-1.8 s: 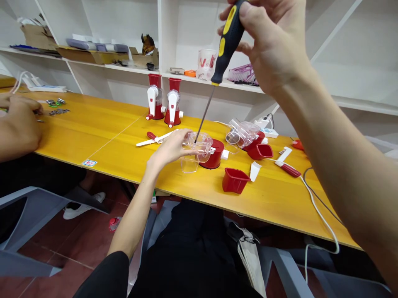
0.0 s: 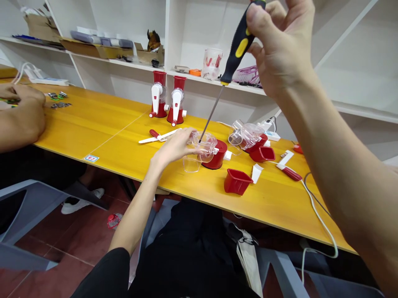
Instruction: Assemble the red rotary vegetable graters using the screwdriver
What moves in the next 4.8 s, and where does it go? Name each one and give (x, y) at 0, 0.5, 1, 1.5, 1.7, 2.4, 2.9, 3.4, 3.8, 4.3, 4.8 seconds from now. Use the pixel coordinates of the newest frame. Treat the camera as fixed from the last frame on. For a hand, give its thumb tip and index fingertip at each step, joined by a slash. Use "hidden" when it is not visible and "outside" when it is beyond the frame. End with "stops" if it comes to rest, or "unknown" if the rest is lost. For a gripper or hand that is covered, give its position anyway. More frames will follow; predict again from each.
black and yellow screwdriver: (231, 68) (231, 68) (232, 68) (226, 69) (229, 68) (225, 68) stops
right hand: (247, 17)/(254, 11) (249, 16)/(248, 11) (251, 8)/(244, 8) outside/(234, 6) (246, 3)/(241, 3) outside (239, 8)/outside (234, 11)/(235, 1) (242, 24)/outside (238, 14)/(241, 8) (236, 16)/(234, 4)

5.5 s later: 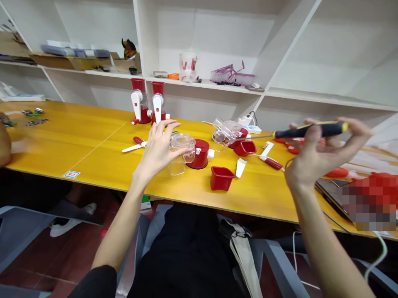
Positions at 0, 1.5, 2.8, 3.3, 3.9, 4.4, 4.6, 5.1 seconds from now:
black and yellow screwdriver: (291, 132) (251, 163) stops
white crank handle with red grip: (267, 156) (267, 156) (267, 156) (271, 150) (272, 166) (286, 161) (273, 153) (200, 151)
white plastic crank cover: (240, 167) (240, 168) (266, 155) (266, 154) (258, 170) (295, 156) (301, 170) (264, 172)
left hand: (190, 149)/(183, 128) (234, 183)/(237, 173) (179, 166)/(168, 156) (173, 176)/(163, 163) (160, 171)/(157, 162) (223, 172)/(222, 168) (242, 157)/(242, 162) (216, 141)/(207, 153)
right hand: (312, 127)/(334, 121) (238, 166)/(237, 163) (266, 156)/(271, 155) (263, 160)/(270, 156) (257, 173)/(266, 178) (288, 161)/(298, 177) (276, 171)/(283, 177) (242, 171)/(237, 176)

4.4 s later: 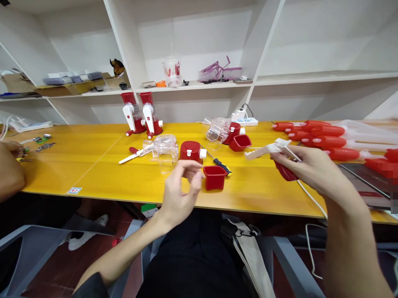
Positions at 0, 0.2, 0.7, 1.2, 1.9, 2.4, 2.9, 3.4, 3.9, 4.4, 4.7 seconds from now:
white crank handle with red grip: (274, 152) hidden (175, 155) hidden hidden (217, 186) (214, 173) (213, 165) (209, 189) (208, 191) (210, 194)
white plastic crank cover: (281, 146) (279, 161) (240, 169) (274, 162) (244, 176) (224, 186) (212, 178) (215, 173) (217, 189) (214, 189) (216, 192)
left hand: (200, 173)/(200, 169) (215, 157)/(222, 160) (185, 144)/(181, 157) (220, 169)/(226, 185) (213, 163)/(222, 182) (220, 170)/(225, 180) (215, 164)/(216, 170) (210, 169)/(202, 149) (206, 189)/(204, 169) (212, 194)/(201, 176) (213, 186)/(196, 177)
right hand: (273, 152)/(288, 168) (253, 166)/(263, 171) (217, 170)/(218, 175) (305, 162)/(257, 168) (245, 173)/(244, 168) (217, 192)/(229, 192) (215, 176)/(232, 148) (211, 181)/(202, 164) (218, 194)/(205, 191) (215, 193)/(206, 193) (217, 181)/(205, 190)

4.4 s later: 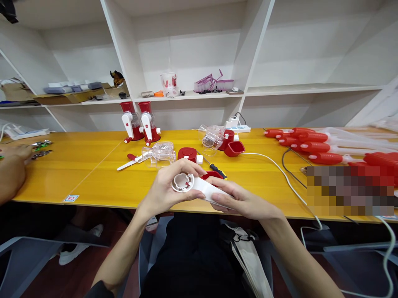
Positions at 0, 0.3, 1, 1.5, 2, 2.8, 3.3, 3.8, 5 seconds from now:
white crank handle with red grip: (203, 190) (202, 192) (204, 191) (201, 191) (200, 181) (200, 183) (202, 173) (203, 183) (209, 183)
white plastic crank cover: (210, 193) (212, 195) (214, 196) (209, 195) (206, 188) (206, 188) (211, 182) (210, 195) (216, 192)
left hand: (208, 197)/(198, 181) (209, 190)/(193, 181) (210, 187)/(193, 181) (205, 188)/(201, 158) (200, 175)/(200, 160) (200, 176)/(200, 171) (205, 177)/(194, 148) (208, 177)/(197, 158) (213, 189)/(210, 160)
right hand: (210, 197)/(203, 197) (212, 185)/(201, 194) (212, 183)/(203, 198) (209, 196)/(201, 196) (204, 194)/(202, 189) (203, 188)/(202, 188) (206, 180)/(206, 181) (203, 185)/(198, 190) (213, 183)/(208, 165)

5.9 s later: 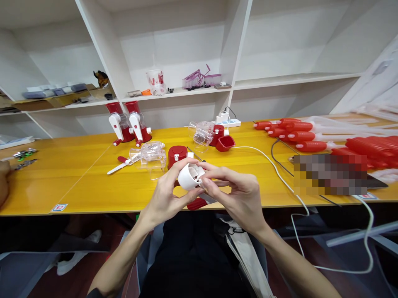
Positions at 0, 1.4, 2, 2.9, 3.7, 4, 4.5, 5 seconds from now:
white crank handle with red grip: (197, 184) (191, 185) (191, 192) (198, 188) (191, 176) (193, 180) (195, 181) (197, 182)
left hand: (203, 190)/(197, 161) (191, 196)/(190, 162) (187, 199)/(195, 181) (182, 177)/(188, 160) (192, 180)/(184, 154) (193, 183)/(185, 156) (201, 189)/(191, 160) (204, 192)/(193, 160)
right hand: (202, 181)/(197, 181) (184, 199)/(188, 198) (187, 200)/(180, 191) (193, 178)/(196, 200) (193, 178)/(185, 178) (194, 176)/(186, 188) (198, 183)/(194, 163) (198, 184)/(198, 168)

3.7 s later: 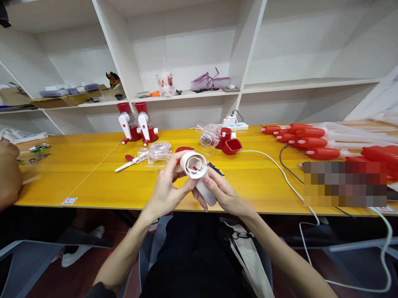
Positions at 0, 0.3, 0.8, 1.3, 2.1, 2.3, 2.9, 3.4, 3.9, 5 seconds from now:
white crank handle with red grip: (200, 176) (201, 180) (204, 182) (206, 182) (209, 183) (212, 185) (212, 192) (209, 193) stops
white plastic crank cover: (206, 190) (210, 191) (212, 193) (215, 193) (218, 192) (224, 196) (219, 208) (215, 211) (216, 205) (217, 206)
left hand: (200, 181)/(193, 155) (202, 183)/(195, 156) (209, 190)/(201, 160) (213, 193)/(203, 161) (214, 194)/(204, 161) (213, 193)/(208, 160) (203, 195)/(207, 156) (213, 199)/(212, 164) (215, 195)/(213, 163) (205, 200)/(210, 166)
right hand: (202, 179)/(193, 179) (203, 177)/(193, 188) (207, 183)/(204, 164) (207, 185)/(207, 169) (209, 183)/(206, 169) (207, 187)/(206, 166) (203, 194)/(196, 167) (199, 196)/(200, 169) (196, 194)/(200, 168) (208, 183)/(197, 166)

